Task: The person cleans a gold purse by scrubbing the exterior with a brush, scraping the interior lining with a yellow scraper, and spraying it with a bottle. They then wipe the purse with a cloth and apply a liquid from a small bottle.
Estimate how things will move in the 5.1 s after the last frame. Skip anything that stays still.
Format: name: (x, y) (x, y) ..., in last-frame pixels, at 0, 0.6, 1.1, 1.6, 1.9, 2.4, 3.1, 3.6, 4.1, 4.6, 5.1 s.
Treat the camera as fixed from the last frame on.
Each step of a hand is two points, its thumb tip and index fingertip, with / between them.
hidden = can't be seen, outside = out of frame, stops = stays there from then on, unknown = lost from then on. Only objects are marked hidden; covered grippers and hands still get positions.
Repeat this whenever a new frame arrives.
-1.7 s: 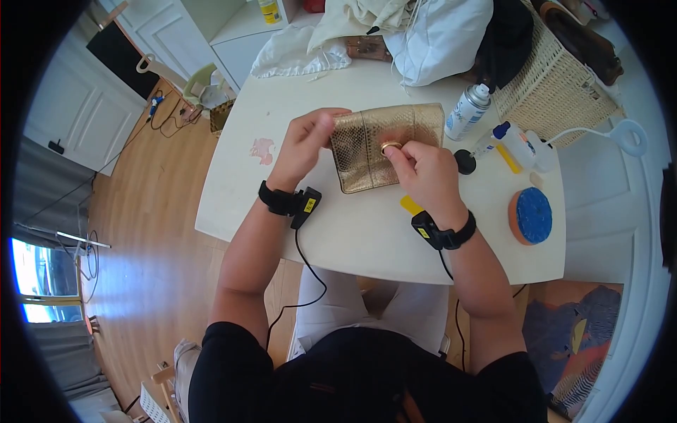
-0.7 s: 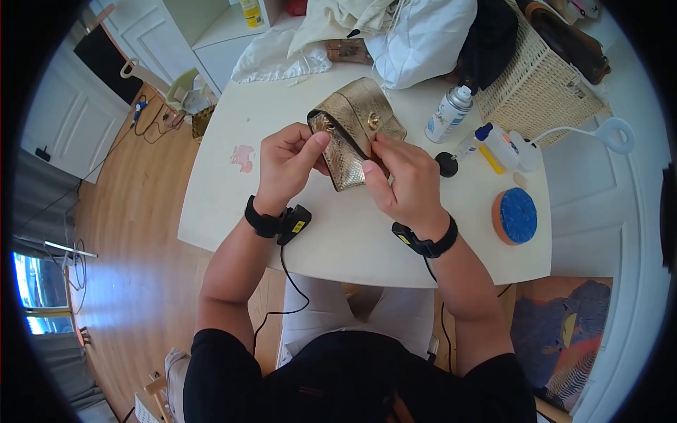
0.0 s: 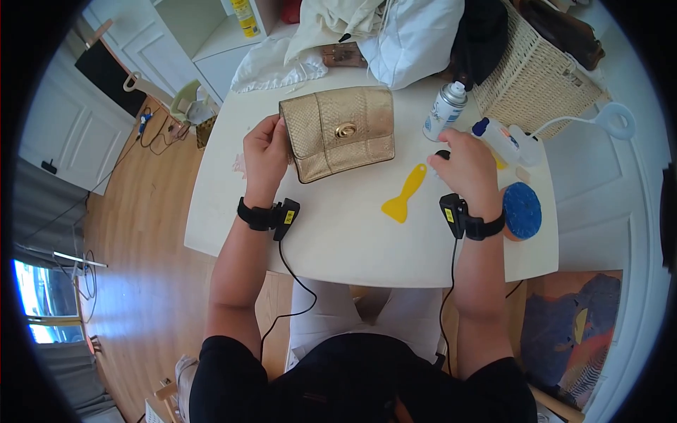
gold purse: (338, 131) (343, 138) (338, 135) (343, 145) (344, 143) (355, 134) (358, 154) stops
round black brush with white bristles: (442, 159) (390, 139) (392, 141) (424, 119) (426, 119) (429, 126) (413, 133) (409, 135) (408, 122) (403, 115) (396, 117)
left hand: (285, 119)/(295, 118) (298, 130)/(306, 127) (290, 126)/(301, 123) (289, 127)/(299, 116) (283, 118)/(301, 114) (299, 139)/(304, 127) (311, 150)/(317, 123) (315, 149)/(318, 119) stops
right hand: (439, 156)/(445, 142) (377, 154)/(391, 124) (377, 157)/(391, 128) (407, 127)/(422, 106) (434, 112)/(421, 111) (428, 122)/(429, 109) (399, 133)/(415, 122) (395, 138)/(407, 123) (399, 128)/(417, 106) (403, 120)/(413, 100) (396, 119)/(404, 110)

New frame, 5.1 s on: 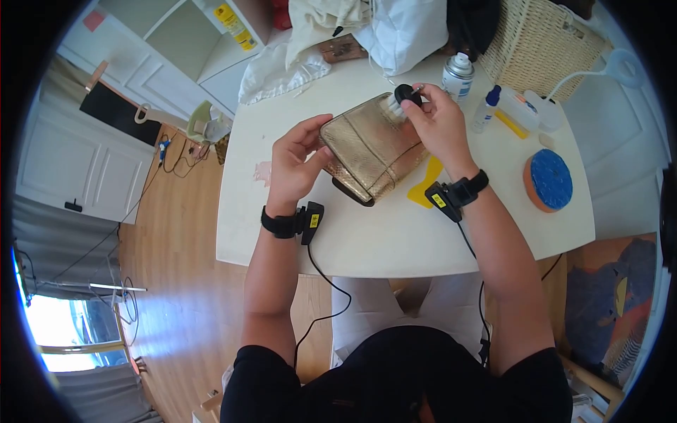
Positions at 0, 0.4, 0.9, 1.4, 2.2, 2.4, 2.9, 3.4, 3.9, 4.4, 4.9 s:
gold purse: (372, 148) (366, 155) (377, 133) (362, 136) (388, 156) (391, 155) (370, 134) (354, 123) (354, 126) (364, 134) (361, 132)
round black brush with white bristles: (404, 99) (374, 106) (344, 125) (370, 155) (414, 122) (413, 113) (440, 98) (411, 113) (423, 129) (438, 124) (438, 124)
left hand: (331, 149)/(329, 118) (330, 149)/(330, 117) (329, 150)/(328, 117) (329, 151)/(328, 118) (349, 156)/(348, 153) (353, 159)/(345, 161) (326, 141)/(327, 132) (316, 132)/(312, 110) (330, 150)/(325, 116) (339, 157)/(333, 122) (337, 154)/(331, 118)
right hand: (406, 103)/(412, 91) (386, 118)/(393, 83) (361, 153)/(343, 121) (378, 168)/(366, 142) (411, 133)/(412, 111) (405, 127)/(410, 109) (449, 88)/(450, 83) (416, 111)/(418, 103) (421, 127)/(421, 122) (381, 154)/(392, 144) (383, 141)/(397, 145)

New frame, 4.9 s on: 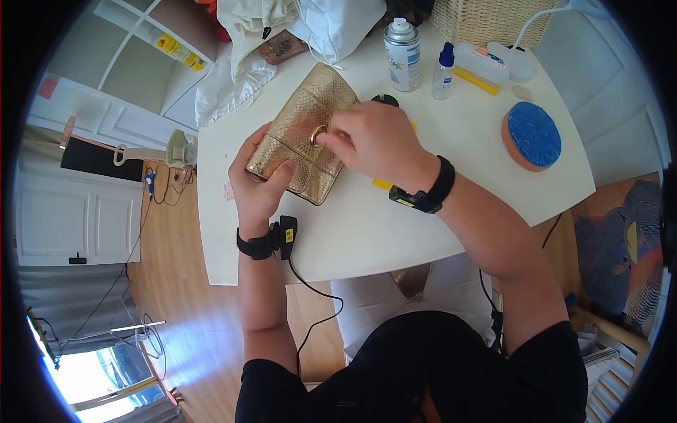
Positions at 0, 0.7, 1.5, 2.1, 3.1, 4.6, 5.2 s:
gold purse: (305, 133) (302, 131) (313, 142) (328, 147) (328, 146) (296, 134) (292, 137)
round black brush with white bristles: (385, 102) (361, 84) (339, 88) (364, 74) (364, 77) (364, 108) (328, 147)
left hand: (287, 162)/(273, 126) (251, 140)/(261, 135) (304, 173)/(288, 132) (322, 215)/(306, 136) (308, 209)/(301, 134) (255, 164)/(261, 122) (261, 163)/(267, 124)
right hand: (329, 137)/(345, 136) (373, 87)/(376, 84) (343, 110)/(351, 78) (353, 91)/(374, 57) (354, 94)/(372, 62) (361, 122)/(369, 93) (327, 169)/(327, 135)

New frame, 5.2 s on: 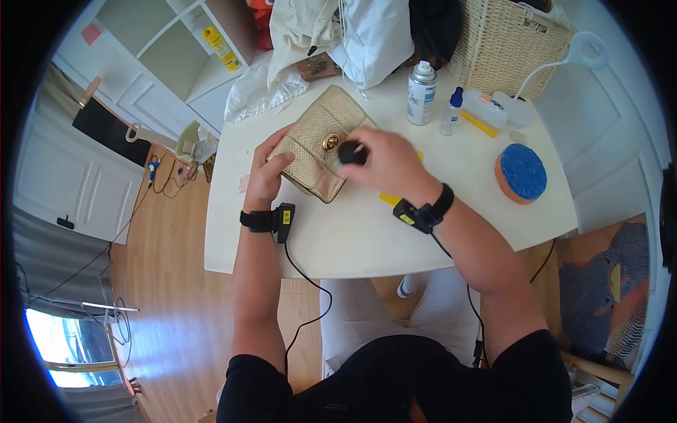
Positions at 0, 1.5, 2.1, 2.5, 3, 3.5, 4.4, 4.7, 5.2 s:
gold purse: (319, 143) (297, 118) (333, 139) (329, 124) (295, 126) (308, 137) (304, 129) (307, 128) (316, 115)
round black brush with white bristles: (351, 154) (405, 128) (340, 128) (342, 153) (364, 151) (342, 140) (384, 137) (380, 122) (386, 107)
left hand: (289, 157)/(299, 128) (276, 136)/(278, 147) (340, 164)/(326, 175) (332, 158)/(325, 171) (283, 137)/(292, 149) (287, 138)/(307, 139) (257, 137)/(267, 139) (243, 141)/(255, 137) (270, 143)/(275, 133)
right hand: (346, 173)/(350, 145) (400, 141)/(407, 117) (345, 153)/(341, 108) (351, 169)/(339, 137) (365, 166)/(363, 134) (331, 171)/(350, 130) (376, 145)/(393, 125) (370, 126)/(375, 122) (380, 116)/(383, 100)

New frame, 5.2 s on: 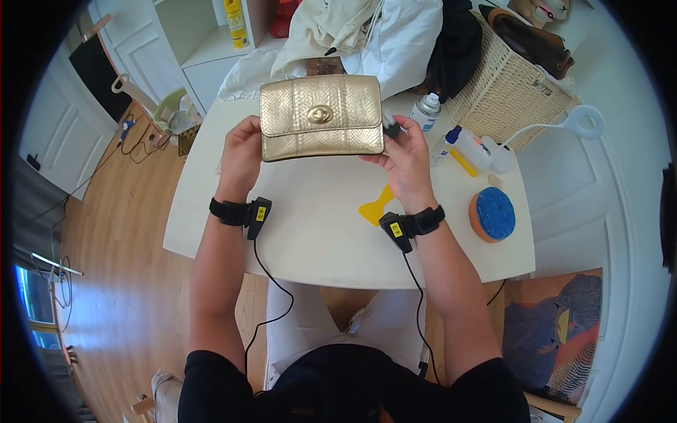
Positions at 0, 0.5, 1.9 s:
gold purse: (320, 116) (304, 133) (312, 155)
round black brush with white bristles: (390, 127) (382, 129) (353, 146)
left hand: (265, 132)/(272, 122) (252, 115)/(273, 114) (295, 148)/(282, 144)
right hand: (383, 134)/(389, 119) (378, 145)/(393, 119) (355, 158)/(369, 129)

